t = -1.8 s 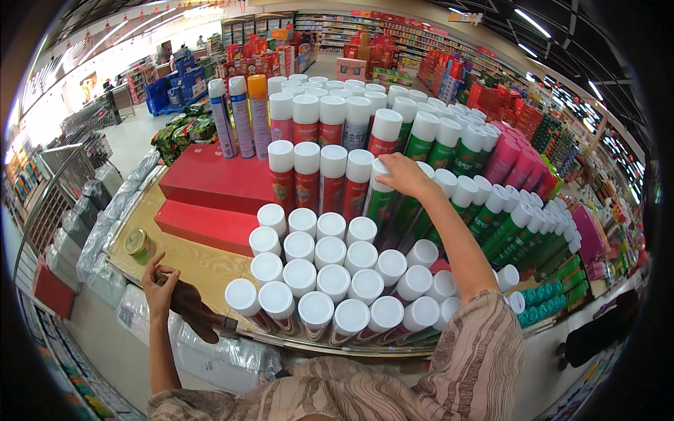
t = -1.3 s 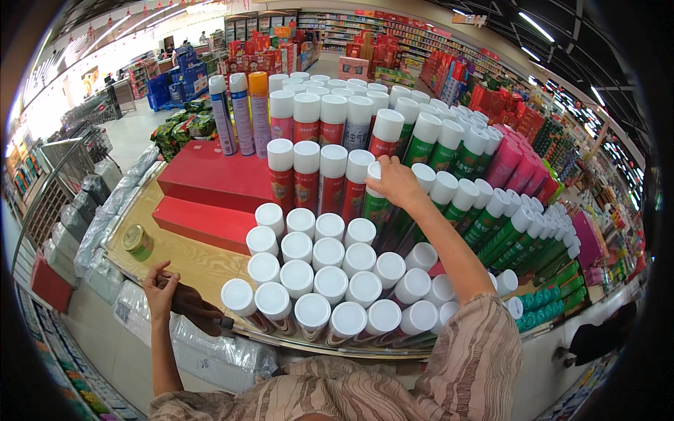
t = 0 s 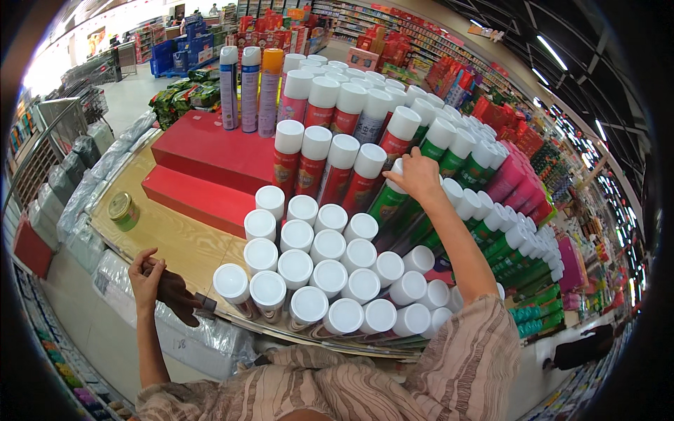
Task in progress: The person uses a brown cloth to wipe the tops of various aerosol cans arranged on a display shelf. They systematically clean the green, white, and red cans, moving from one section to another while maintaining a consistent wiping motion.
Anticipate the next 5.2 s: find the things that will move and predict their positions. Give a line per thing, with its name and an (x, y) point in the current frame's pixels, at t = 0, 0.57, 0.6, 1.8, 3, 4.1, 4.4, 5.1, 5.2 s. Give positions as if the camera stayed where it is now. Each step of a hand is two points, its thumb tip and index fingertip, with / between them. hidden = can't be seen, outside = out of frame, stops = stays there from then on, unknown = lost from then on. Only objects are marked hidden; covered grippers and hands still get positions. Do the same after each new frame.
brown cloth: (177, 297) (173, 299) (174, 298) (305, 168) (316, 166) (317, 167) (317, 168) (321, 164) (325, 163)
red aerosol can with white cap: (397, 137) (397, 137) (397, 137) (389, 129) (413, 133) (403, 125) stops
left hand: (162, 261)/(157, 249) (161, 264)/(154, 252) (161, 263)/(155, 250) (344, 118)/(359, 97) (343, 121)/(352, 110) (344, 122)/(350, 114) (345, 122)/(350, 114) (350, 115)/(356, 106) (357, 112)/(362, 102)
right hand: (386, 174)/(407, 164) (393, 119)/(411, 101) (390, 120)/(409, 101) (380, 127)/(397, 109) (402, 134)/(428, 114) (373, 106)/(385, 94) (372, 113)/(380, 95) (374, 100)/(392, 103) (379, 100)/(395, 103)

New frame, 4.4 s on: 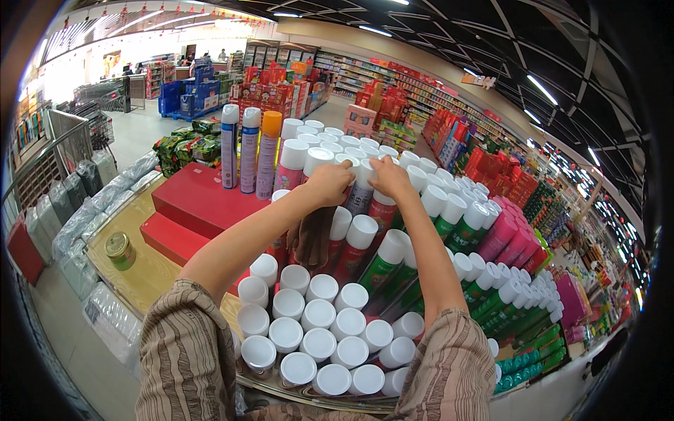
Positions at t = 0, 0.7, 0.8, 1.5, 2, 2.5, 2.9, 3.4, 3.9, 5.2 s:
brown cloth: (311, 237) (315, 234) (319, 232) (337, 234) (334, 232) (335, 240) (335, 239) (347, 225) (210, 247) outside
red aerosol can with white cap: (383, 206) (383, 206) (383, 206) (383, 206) (398, 203) stops
silver and red aerosol can with white cap: (361, 192) (366, 193) (368, 193) (380, 199) (375, 193) (373, 192) (368, 191) stops
left hand: (339, 192)/(344, 184) (344, 186)/(350, 176) (350, 183)/(356, 172) (377, 202)/(388, 165) (377, 196)/(372, 168) (385, 196)/(366, 174) (376, 195)/(373, 165) (372, 168)/(371, 148) (153, 138)/(149, 122) outside
right hand: (366, 181)/(374, 163) (368, 169)/(385, 171) (373, 169)/(388, 171) (385, 180)/(393, 168) (393, 199)/(399, 175) (387, 196)/(402, 178) (383, 197)/(396, 175) (442, 178)/(450, 172) (476, 196)/(475, 192) outside

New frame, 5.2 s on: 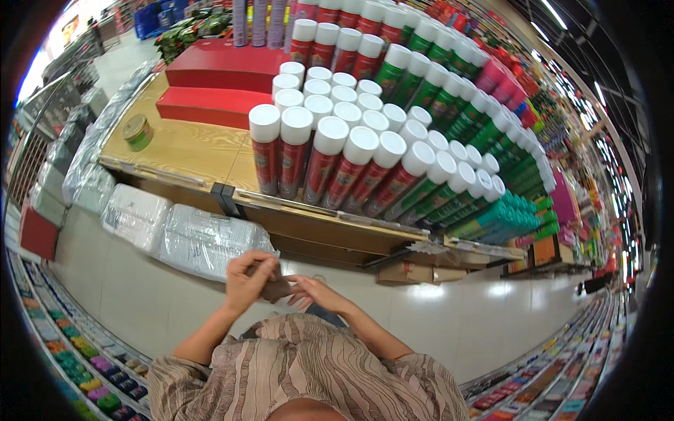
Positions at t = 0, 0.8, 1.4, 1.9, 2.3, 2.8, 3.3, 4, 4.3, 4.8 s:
brown cloth: (276, 286) (315, 310) (250, 316) (160, 320) (122, 315) (98, 299) (90, 261) (131, 272) (141, 262) (127, 260)
gray plastic-wrapped suitcase: (214, 242) (214, 242) (214, 242) (214, 242) (214, 242) (216, 246) (218, 248) (231, 259) (235, 263) (218, 254)
left hand: (271, 262)/(274, 260) (309, 310)/(303, 289) (233, 312)/(240, 309) (149, 329)/(154, 336) (120, 315)/(123, 308) (94, 300)/(93, 296) (82, 250)/(90, 254) (132, 260)/(134, 261) (141, 251)/(143, 257) (128, 254)/(130, 256)
right hand: (298, 278)/(284, 280) (314, 287)/(304, 292) (257, 301)/(249, 303) (159, 305)/(159, 307) (111, 305)/(114, 309) (207, 238)/(213, 226) (210, 239)/(230, 232) (269, 262)/(285, 273) (277, 267)/(282, 276) (252, 259)/(266, 260)

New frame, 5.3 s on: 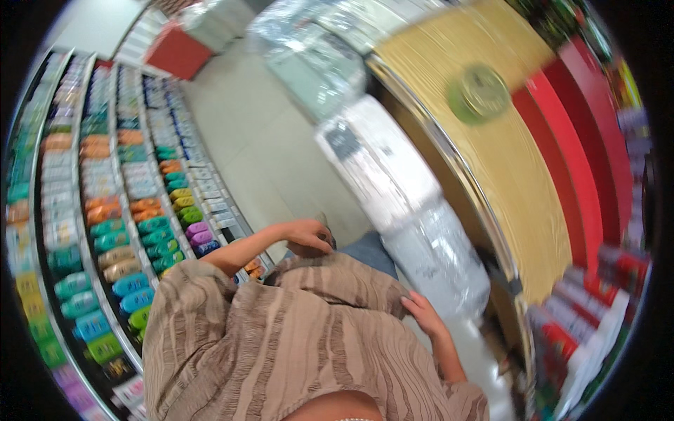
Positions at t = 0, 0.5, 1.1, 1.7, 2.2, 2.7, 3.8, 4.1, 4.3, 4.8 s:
brown cloth: (314, 242) (294, 239) (196, 181) (179, 173) (162, 146) (148, 99) (154, 53) (166, 47) (168, 38) outside
left hand: (327, 253)/(329, 246) (302, 249)/(305, 239) (217, 193)/(216, 187) (184, 188)/(196, 177) (173, 131)/(179, 134) (157, 88)/(154, 96) (163, 48)/(157, 53) (166, 50)/(167, 52) (175, 38)/(175, 40) outside/(201, 3)
right hand: (401, 298)/(392, 298) (386, 244)/(391, 252) (255, 192)/(265, 199) (245, 111)/(254, 119) (205, 79)/(212, 81) (192, 51)/(197, 52) (233, 13)/(235, 24) (220, 13)/(222, 19) (226, 17)/(228, 23) outside

